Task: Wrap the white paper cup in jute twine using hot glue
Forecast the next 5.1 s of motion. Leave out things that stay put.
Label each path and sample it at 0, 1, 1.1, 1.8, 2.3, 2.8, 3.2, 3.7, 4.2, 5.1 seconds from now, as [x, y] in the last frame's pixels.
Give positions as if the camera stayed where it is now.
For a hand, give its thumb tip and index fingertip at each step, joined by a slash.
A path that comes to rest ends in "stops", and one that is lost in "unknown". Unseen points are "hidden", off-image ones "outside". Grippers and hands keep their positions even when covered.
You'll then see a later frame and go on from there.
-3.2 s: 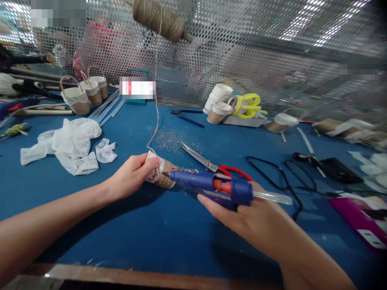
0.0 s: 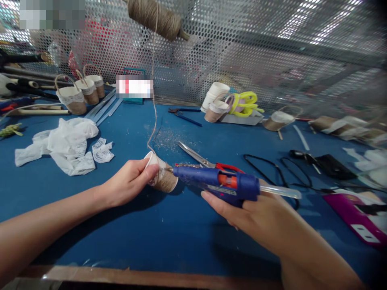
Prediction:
blue hot glue gun: [220, 183] [218, 188] [219, 186] [217, 175] [214, 171] [217, 173] [218, 178] [216, 186] [219, 180] [211, 169]
left hand: [158, 164]/[161, 179] [158, 163]/[163, 174] [158, 163]/[163, 174] [157, 166]/[159, 178] [158, 166]/[157, 179] [158, 166]/[159, 178] [158, 164]/[159, 176] [159, 163]/[165, 171] [159, 164]/[164, 173] [158, 167]/[156, 183]
right hand: [217, 193]/[208, 204] [206, 195]/[214, 208] [205, 198]/[225, 220] [206, 193]/[223, 211] [198, 182]/[211, 194] [201, 185]/[214, 200] [208, 196]/[225, 215] [203, 199]/[210, 213] [208, 196]/[234, 221] [197, 181]/[209, 193]

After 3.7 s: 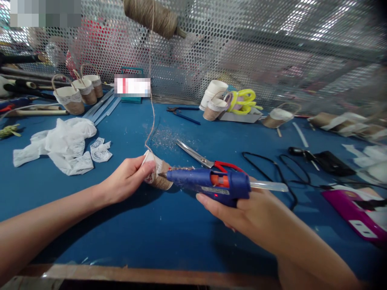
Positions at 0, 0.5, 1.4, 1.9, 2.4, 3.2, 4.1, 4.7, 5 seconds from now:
twine-wrapped white paper cup: [158, 172] [159, 172] [160, 174] [161, 174] [165, 175] [167, 189] [173, 196] [172, 195] [165, 182]
blue hot glue gun: [212, 183] [215, 177] [208, 167] [221, 132] [212, 142] stops
jute twine strand: [152, 127] [152, 127] [152, 127] [152, 127] [152, 127] [194, 120] [178, 131] [170, 137] [156, 138]
left hand: [156, 161]/[163, 170] [157, 162]/[162, 172] [155, 165]/[154, 181] [156, 166]/[155, 180] [160, 180]/[157, 190] [165, 174]/[168, 184] [166, 191]/[165, 206] [164, 193]/[158, 209] [160, 166]/[163, 178]
right hand: [200, 196]/[208, 210] [205, 193]/[231, 218] [194, 179]/[207, 191] [215, 137]/[218, 146] [183, 134]/[180, 147] [193, 147]/[190, 155] [178, 155]/[179, 163] [171, 162]/[173, 172] [180, 147]/[172, 160]

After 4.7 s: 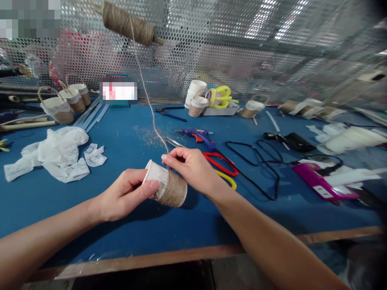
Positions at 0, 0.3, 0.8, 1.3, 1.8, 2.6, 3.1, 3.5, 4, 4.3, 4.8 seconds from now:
twine-wrapped white paper cup: [166, 184] [158, 175] [150, 163] [156, 169] [161, 183] [163, 196] [155, 177] [154, 170] stops
blue hot glue gun: [198, 135] [198, 135] [198, 135] [198, 135] [198, 135] [198, 135] [199, 135] [207, 120] [205, 159] [204, 164] [205, 168]
jute twine strand: [158, 135] [147, 137] [140, 128] [140, 128] [150, 137] [141, 148] [133, 132] stops
left hand: [158, 183]/[155, 199] [153, 161]/[157, 172] [143, 146]/[151, 156] [155, 171]/[158, 168] [161, 186]/[159, 188] [162, 181]/[157, 199] [152, 168]/[150, 184] [149, 165]/[149, 178] [151, 165]/[151, 180] [151, 163]/[153, 175] [150, 163]/[151, 176]
right hand: [162, 157]/[165, 166] [169, 143]/[164, 155] [159, 169]/[157, 149] [164, 159]/[158, 152] [157, 164]/[158, 163] [149, 172]/[146, 169] [201, 140]/[202, 138] [201, 137]/[202, 136] [192, 174]/[202, 182] [193, 179]/[215, 192] [196, 179]/[207, 189]

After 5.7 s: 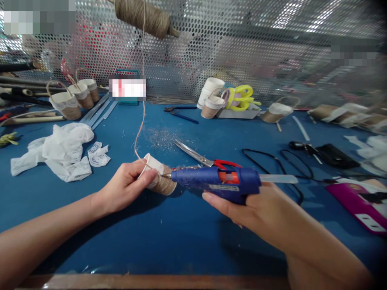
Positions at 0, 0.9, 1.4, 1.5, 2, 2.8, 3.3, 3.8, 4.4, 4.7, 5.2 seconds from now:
blue hot glue gun: [220, 181] [221, 180] [221, 183] [221, 184] [221, 183] [219, 175] [217, 172] [220, 182] [217, 188] [220, 177] [213, 170]
right hand: [208, 193]/[223, 211] [208, 191]/[243, 220] [207, 195]/[230, 216] [208, 196]/[225, 217] [208, 195]/[231, 220] [202, 187]/[226, 202] [201, 185]/[221, 200] [208, 195]/[236, 221] [207, 199]/[212, 212] [206, 192]/[240, 218] [198, 183]/[217, 200]

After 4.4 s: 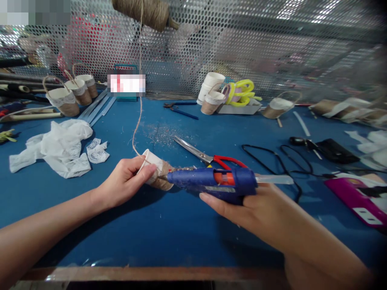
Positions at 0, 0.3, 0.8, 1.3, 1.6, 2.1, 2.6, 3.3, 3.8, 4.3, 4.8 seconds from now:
twine-wrapped white paper cup: [158, 172] [159, 172] [160, 172] [158, 171] [158, 173] [162, 182] [166, 184] [168, 187] [167, 186] [162, 169] [157, 167]
blue hot glue gun: [215, 182] [219, 171] [212, 165] [225, 127] [212, 130] [214, 136] stops
jute twine strand: [136, 130] [136, 130] [136, 130] [136, 130] [136, 130] [132, 132] [172, 121] [168, 127] [167, 127] [153, 126] [142, 127]
left hand: [154, 166]/[157, 178] [154, 167]/[153, 181] [154, 167]/[152, 181] [152, 166]/[151, 179] [152, 168]/[153, 180] [156, 172]/[152, 187] [160, 175]/[164, 188] [159, 181]/[167, 192] [158, 181]/[164, 196] [153, 176]/[160, 186] [155, 172]/[161, 163]
right hand: [205, 193]/[211, 206] [205, 186]/[239, 212] [197, 178]/[216, 194] [215, 137]/[219, 145] [213, 130]/[216, 140] [135, 163]/[138, 164] [170, 150]/[175, 155] [168, 158]/[173, 164] [165, 163]/[172, 167] [174, 160]/[165, 157] [163, 182]/[161, 150]

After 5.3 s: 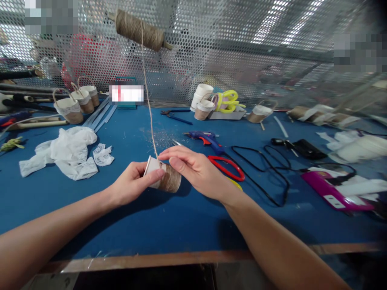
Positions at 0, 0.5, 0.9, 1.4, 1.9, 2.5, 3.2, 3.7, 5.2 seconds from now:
twine-wrapped white paper cup: [163, 176] [163, 176] [177, 203] [179, 210] [172, 193] [162, 176] [161, 167] stops
blue hot glue gun: [204, 139] [204, 139] [204, 139] [204, 139] [204, 139] [205, 138] [211, 156] [205, 166] [204, 171]
jute twine strand: [152, 135] [152, 135] [160, 132] [148, 142] [138, 142] [135, 135] stops
spool of jute twine: [140, 31] [140, 31] [140, 31] [139, 13] [133, 23] [142, 31] stops
left hand: [164, 171]/[163, 181] [162, 168]/[163, 183] [177, 199]/[177, 223] [180, 199]/[180, 223] [171, 182]/[168, 199] [161, 168]/[160, 182] [160, 169]/[167, 172] [160, 163]/[171, 161] [160, 163]/[169, 163]
right hand: [170, 159]/[159, 161] [196, 131]/[194, 131] [162, 114]/[161, 130] [161, 154]/[148, 159] [161, 158]/[152, 152] [205, 141]/[207, 138] [198, 171]/[208, 180] [203, 176]/[198, 184] [205, 175]/[200, 184]

